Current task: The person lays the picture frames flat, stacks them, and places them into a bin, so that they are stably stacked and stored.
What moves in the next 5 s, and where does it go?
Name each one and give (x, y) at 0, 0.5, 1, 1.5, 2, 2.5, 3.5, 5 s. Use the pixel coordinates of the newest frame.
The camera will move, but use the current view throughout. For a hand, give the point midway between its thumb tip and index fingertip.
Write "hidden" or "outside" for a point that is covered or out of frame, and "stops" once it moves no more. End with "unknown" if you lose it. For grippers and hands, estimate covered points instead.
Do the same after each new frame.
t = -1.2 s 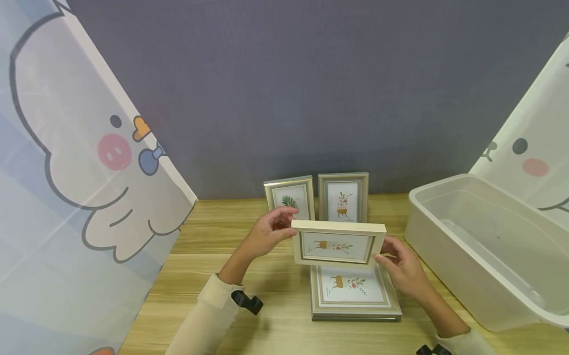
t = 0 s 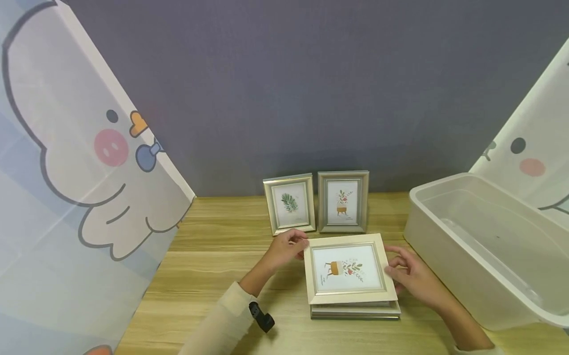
cream picture frame with deer print: (348, 268) (350, 275) stops
left hand: (309, 244) (313, 253) (316, 255) (317, 255) (310, 251) (281, 221) (269, 209) (268, 209)
right hand: (388, 262) (389, 270) (390, 275) (390, 277) (393, 265) (379, 228) (309, 173) (294, 177)

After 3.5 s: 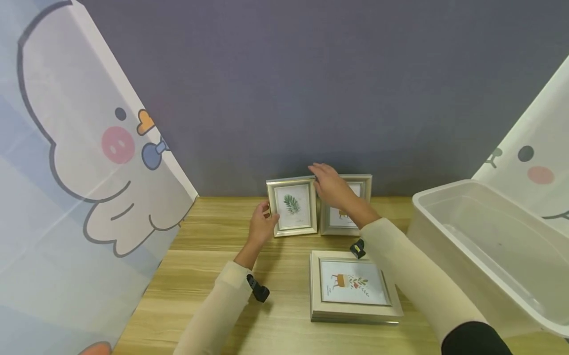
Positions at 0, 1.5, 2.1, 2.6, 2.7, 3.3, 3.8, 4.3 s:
gold picture frame with green leaf print: (293, 205) (292, 206) (287, 202) (285, 202) (284, 203) (287, 204) (293, 209) (300, 218)
left hand: (272, 209) (270, 210) (265, 206) (261, 205) (260, 203) (262, 196) (275, 191) (291, 199)
right hand: (312, 175) (297, 179) (294, 173) (295, 177) (297, 178) (314, 191) (327, 211) (335, 236)

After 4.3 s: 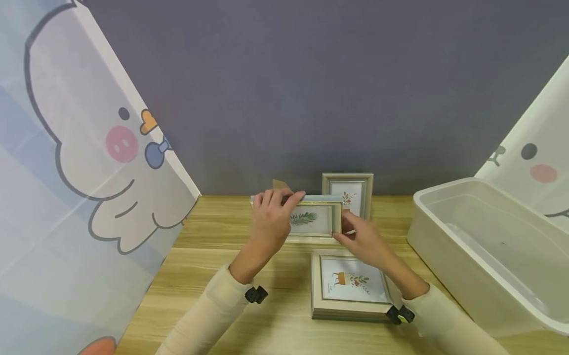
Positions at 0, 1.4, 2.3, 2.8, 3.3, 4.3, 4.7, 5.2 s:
gold picture frame with green leaf print: (300, 217) (319, 222) (319, 229) (318, 230) (319, 230) (322, 228) (324, 228) (331, 234)
left hand: (291, 197) (281, 201) (275, 199) (275, 201) (278, 203) (282, 200) (287, 204) (295, 210)
right hand: (335, 234) (357, 244) (356, 245) (355, 248) (355, 247) (358, 247) (360, 248) (371, 249)

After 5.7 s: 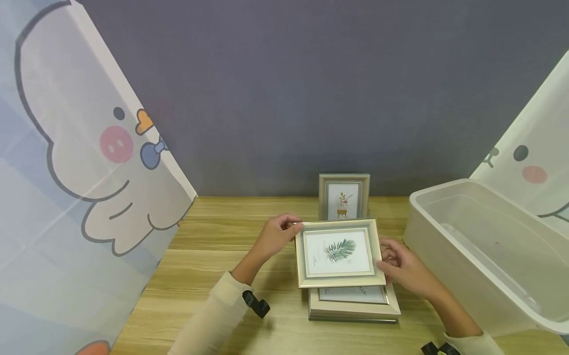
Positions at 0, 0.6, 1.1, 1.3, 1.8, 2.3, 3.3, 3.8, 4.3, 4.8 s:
gold picture frame with green leaf print: (338, 252) (349, 274) (353, 278) stops
left hand: (304, 227) (315, 247) (320, 252) (320, 253) (321, 254) (320, 251) (313, 225) (316, 214) (321, 206) (322, 204)
right hand: (381, 257) (391, 272) (393, 276) (395, 276) (393, 274) (393, 262) (365, 199) (348, 176) stops

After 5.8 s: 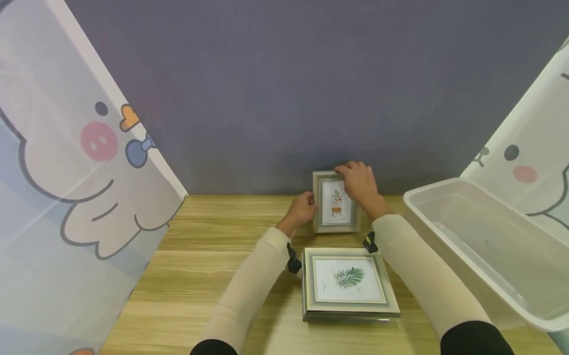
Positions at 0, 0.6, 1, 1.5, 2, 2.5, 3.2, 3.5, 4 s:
silver-grey picture frame with deer print: (337, 202) (333, 197) (325, 199) (319, 199) (314, 199) (313, 197) (322, 193) (327, 191) (329, 196)
left hand: (317, 201) (312, 194) (308, 191) (306, 186) (310, 183) (315, 178) (308, 173) (294, 168) (293, 172)
right hand: (344, 171) (345, 167) (348, 171) (350, 183) (347, 198) (346, 203) (355, 201) (362, 199) (365, 205)

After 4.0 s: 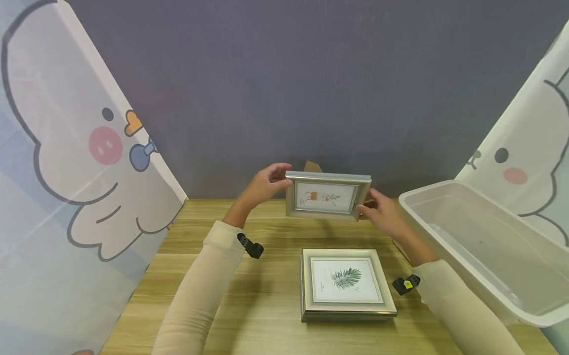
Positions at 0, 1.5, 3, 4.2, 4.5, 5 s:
silver-grey picture frame with deer print: (326, 196) (322, 206) (327, 203) (341, 244) (344, 258) (348, 270)
left hand: (291, 174) (287, 177) (293, 185) (304, 216) (307, 231) (311, 244)
right hand: (361, 205) (355, 210) (362, 211) (381, 234) (382, 247) (385, 256)

